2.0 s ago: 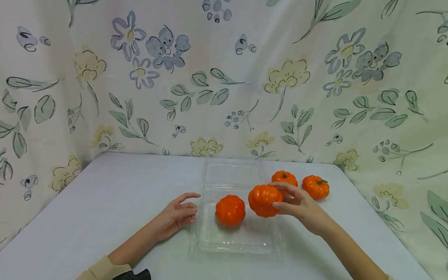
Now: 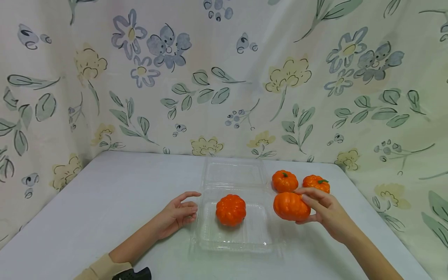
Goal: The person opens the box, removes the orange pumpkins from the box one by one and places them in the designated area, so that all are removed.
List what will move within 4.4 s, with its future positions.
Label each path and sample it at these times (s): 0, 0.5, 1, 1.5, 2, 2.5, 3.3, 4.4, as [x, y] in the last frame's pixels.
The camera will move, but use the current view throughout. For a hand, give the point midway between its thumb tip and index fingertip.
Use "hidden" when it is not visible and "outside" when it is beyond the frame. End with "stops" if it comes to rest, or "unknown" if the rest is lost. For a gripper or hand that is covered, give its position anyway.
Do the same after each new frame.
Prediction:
right hand: [299, 196] [303, 199] [304, 197] [302, 198] [303, 201] [302, 201] [300, 202] [298, 205]

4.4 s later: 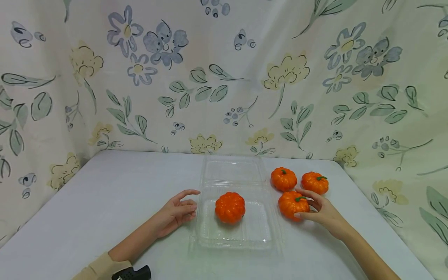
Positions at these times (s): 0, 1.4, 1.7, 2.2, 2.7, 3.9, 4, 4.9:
right hand: [297, 202] [300, 200] [303, 196] [307, 190] [308, 188] [273, 183] [268, 184] [244, 191]

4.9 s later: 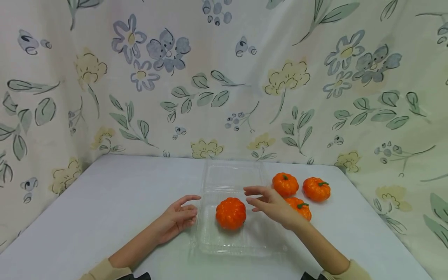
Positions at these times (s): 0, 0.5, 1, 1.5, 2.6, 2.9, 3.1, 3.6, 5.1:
small orange pumpkin: [231, 214] [231, 214] [230, 215] [230, 215] [227, 219] [228, 220] [228, 221] [231, 221] [240, 231]
right hand: [245, 196] [238, 201] [235, 204] [234, 205] [230, 209] [230, 212] [230, 212] [235, 212] [241, 220]

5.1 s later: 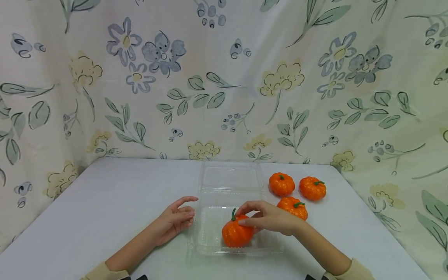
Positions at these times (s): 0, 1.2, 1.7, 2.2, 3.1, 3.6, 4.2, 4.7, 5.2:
small orange pumpkin: [237, 231] [240, 229] [243, 222] [246, 220] [256, 219] [263, 218] [272, 217] [280, 216] [289, 216]
right hand: [238, 221] [239, 222] [242, 217] [247, 216] [257, 215] [264, 214] [273, 212] [282, 211] [291, 209]

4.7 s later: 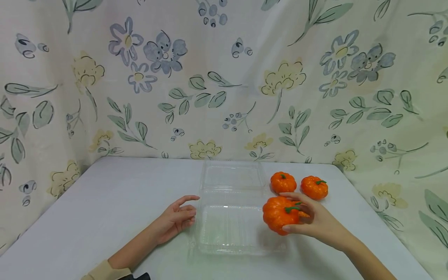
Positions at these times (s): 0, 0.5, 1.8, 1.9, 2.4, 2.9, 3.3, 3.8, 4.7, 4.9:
small orange pumpkin: [281, 215] [290, 215] [309, 205] [311, 204] [316, 200] [320, 199] [326, 198] [329, 201] [326, 211] [325, 213]
right hand: [283, 210] [292, 208] [314, 200] [315, 199] [321, 195] [325, 195] [330, 195] [334, 197] [330, 207] [329, 208]

